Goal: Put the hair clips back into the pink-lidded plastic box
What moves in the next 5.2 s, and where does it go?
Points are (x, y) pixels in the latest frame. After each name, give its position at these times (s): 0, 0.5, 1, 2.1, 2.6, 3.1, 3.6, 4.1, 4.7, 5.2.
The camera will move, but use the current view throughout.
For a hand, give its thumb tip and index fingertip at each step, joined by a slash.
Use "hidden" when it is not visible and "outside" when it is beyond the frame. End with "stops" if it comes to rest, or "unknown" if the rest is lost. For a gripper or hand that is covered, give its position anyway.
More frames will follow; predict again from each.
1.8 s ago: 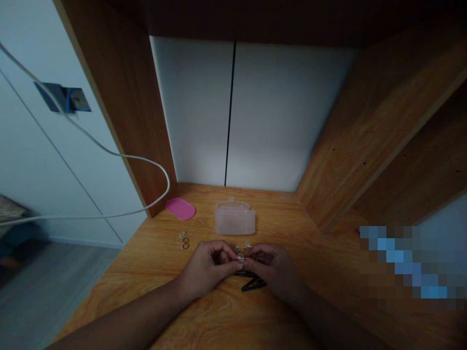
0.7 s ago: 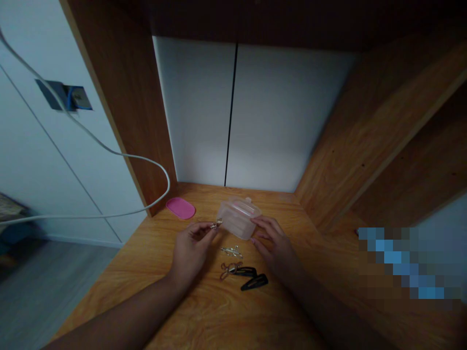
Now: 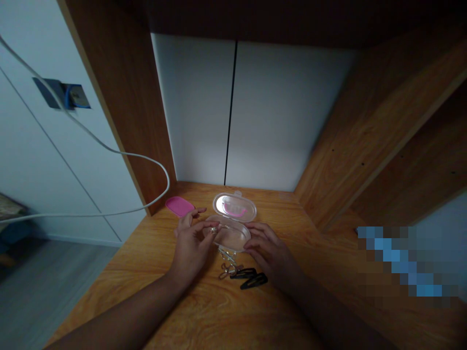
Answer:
small silver hair clip: (214, 229) (219, 231) (224, 234) hidden hidden hidden hidden hidden hidden hidden
pale gold metal hair clip: (228, 257) (228, 257) (228, 257) (228, 257) (228, 257) (228, 257) (228, 257) (227, 260) (234, 258) (241, 256)
rose gold metal hair clip: (228, 270) (228, 270) (228, 270) (228, 270) (232, 252) (231, 247) (208, 234) (208, 229) (211, 228) (229, 242)
black snap hair clip: (244, 273) (244, 273) (244, 273) (249, 269) (246, 261) (243, 252) (250, 255) (248, 253) (244, 251) (244, 251)
left hand: (215, 227)/(217, 223) (217, 226)/(220, 221) (231, 245)/(225, 220) (218, 236)/(220, 220) (223, 243)/(231, 241) (222, 242)/(228, 234) (218, 234)/(210, 221) (213, 228)/(208, 219) (215, 229)/(212, 218) (225, 245)/(235, 244)
right hand: (249, 247)/(245, 250) (251, 246)/(247, 248) (252, 246)/(247, 239) (240, 275)/(237, 270) (244, 261)/(241, 258) (244, 258)/(239, 253) (245, 258)/(244, 258) (231, 299)/(224, 272) (245, 264)/(237, 262) (250, 255)/(242, 261)

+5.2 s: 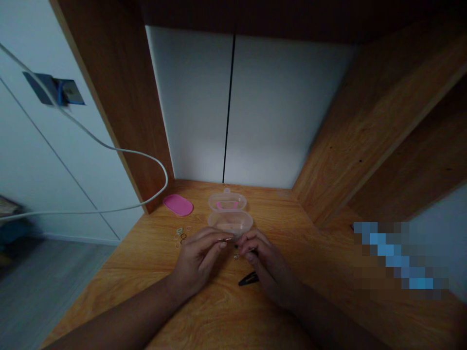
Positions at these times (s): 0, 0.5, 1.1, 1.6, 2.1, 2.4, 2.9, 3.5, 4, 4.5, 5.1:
pale gold metal hair clip: (238, 253) (252, 246) (255, 242) (260, 240) (253, 246) (254, 249) (245, 244) (246, 246) (243, 252) (241, 252) (237, 248)
rose gold metal hair clip: (227, 239) (231, 241) (234, 245) (230, 260) (227, 243) (225, 236) (229, 241) (234, 242) (239, 253) (237, 252) (234, 250)
left hand: (223, 242)/(233, 241) (230, 250)/(233, 257) (241, 262)/(238, 259) (242, 273)/(229, 262) (238, 256)/(234, 259) (227, 240)/(225, 261) (234, 246)/(238, 252) (241, 259)/(235, 260) (241, 261)/(242, 259) (242, 262)/(239, 270) (234, 254)/(238, 245)
right hand: (248, 252)/(240, 258) (247, 252)/(243, 239) (246, 251)/(249, 232) (250, 243)/(247, 237) (255, 247)/(244, 248) (264, 247)/(240, 242) (252, 242)/(247, 242) (252, 239)/(254, 240) (249, 246)/(250, 249) (248, 249)/(250, 247) (249, 247)/(249, 244)

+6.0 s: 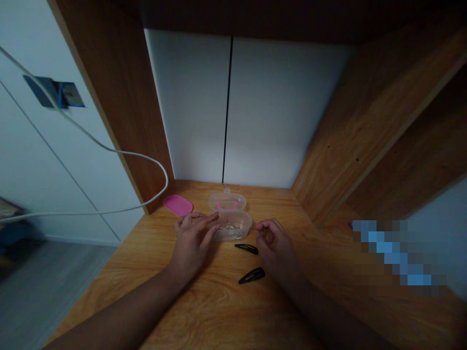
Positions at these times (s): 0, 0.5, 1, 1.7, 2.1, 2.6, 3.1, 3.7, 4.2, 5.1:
black snap hair clip: (247, 248) (248, 250) (249, 231) (253, 244) (254, 241) (249, 236) (245, 235) (250, 236) (250, 240) (252, 236)
black snap hair clip: (252, 276) (250, 278) (250, 272) (226, 232) (230, 231) (236, 237) (252, 263) (248, 261) (248, 266) (233, 241)
left hand: (215, 226)/(219, 217) (248, 285)/(246, 275) (241, 270)/(244, 274) (228, 240)/(231, 242) (231, 243)/(233, 244) (238, 253)/(241, 252) (239, 264)/(239, 265) (238, 258)/(242, 255) (241, 266)/(241, 266) (242, 251)/(234, 248)
right hand: (259, 235)/(254, 232) (250, 249)/(249, 250) (257, 239)/(258, 240) (250, 245)/(249, 246) (247, 248)/(245, 250) (241, 249)/(243, 243) (244, 245)/(239, 243) (251, 239)/(245, 230) (248, 241)/(249, 241) (250, 235)/(251, 239)

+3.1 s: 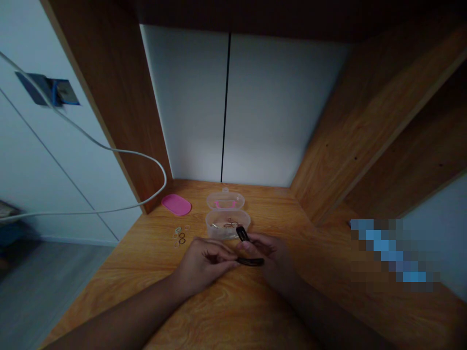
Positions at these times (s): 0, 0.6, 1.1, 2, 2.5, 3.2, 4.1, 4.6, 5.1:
black snap hair clip: (243, 234) (248, 236) (248, 239) (250, 235) (242, 244) (241, 242) (220, 217) (224, 224) (220, 224)
black snap hair clip: (250, 262) (246, 260) (247, 265) (231, 240) (232, 242) (239, 246) (219, 218) (222, 226) (220, 227)
left hand: (238, 263)/(237, 264) (236, 257)/(240, 254) (239, 265)/(240, 265) (240, 250)/(232, 247) (238, 246)/(238, 245) (241, 258)/(245, 249) (211, 223)/(214, 220) (212, 224)/(218, 220) (220, 234)/(226, 222)
right hand: (242, 244)/(237, 242) (249, 238)/(243, 229) (246, 240)/(247, 239) (249, 234)/(250, 238) (242, 244)/(242, 248) (239, 246)/(241, 242) (242, 241)/(240, 225) stops

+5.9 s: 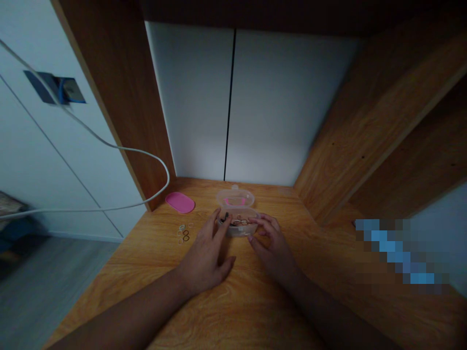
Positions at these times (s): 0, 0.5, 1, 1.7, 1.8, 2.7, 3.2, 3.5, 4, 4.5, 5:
pink oval tray lid: (180, 202) (180, 202) (180, 202) (181, 201) (181, 201) (242, 231) (241, 226) (239, 219) (237, 221) stops
left hand: (230, 256)/(231, 217) (228, 241)/(220, 206) (227, 241)/(221, 209) (192, 209)/(188, 206) (191, 209)/(186, 208) (226, 254)/(225, 253) (223, 245)/(222, 238) (219, 228)/(223, 226) (221, 233)/(223, 231) (227, 238)/(225, 231) (227, 238)/(232, 219)
right hand: (251, 235)/(249, 221) (257, 226)/(257, 227) (250, 232)/(250, 232) (250, 232)/(251, 226) (251, 231)/(251, 225) (260, 231)/(259, 223) (259, 232)/(258, 232) (255, 229)/(256, 229) (254, 229)/(253, 229) (247, 238)/(250, 220) (246, 239)/(247, 214)

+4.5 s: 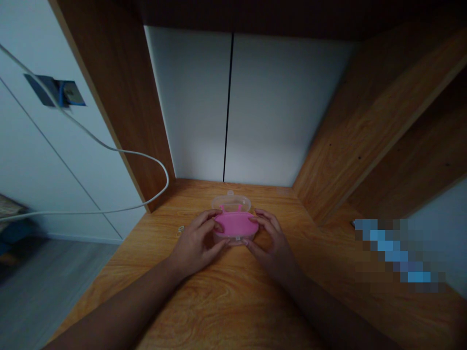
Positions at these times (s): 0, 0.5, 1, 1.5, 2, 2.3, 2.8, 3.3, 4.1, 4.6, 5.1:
small pale elastic hair bands: (180, 229) (180, 229) (180, 229) hidden hidden hidden (185, 228) (186, 225) (183, 216) (187, 225) hidden
left hand: (226, 239)/(223, 232) (226, 239)/(231, 220) (226, 239)/(230, 216) (218, 232)/(222, 208) (182, 228)/(183, 227) (188, 226)/(184, 229) (190, 223)/(188, 229) (190, 222)/(186, 225) (188, 214)/(184, 219) (188, 226)/(188, 228) (190, 229)/(184, 232)
right hand: (246, 238)/(249, 220) (245, 240)/(246, 215) (246, 243)/(244, 214) (248, 240)/(243, 216) (251, 240)/(249, 213) (250, 239)/(249, 213) (251, 239)/(249, 214) (250, 238)/(249, 214) (251, 237)/(249, 215) (255, 234)/(252, 213) (256, 234)/(258, 209)

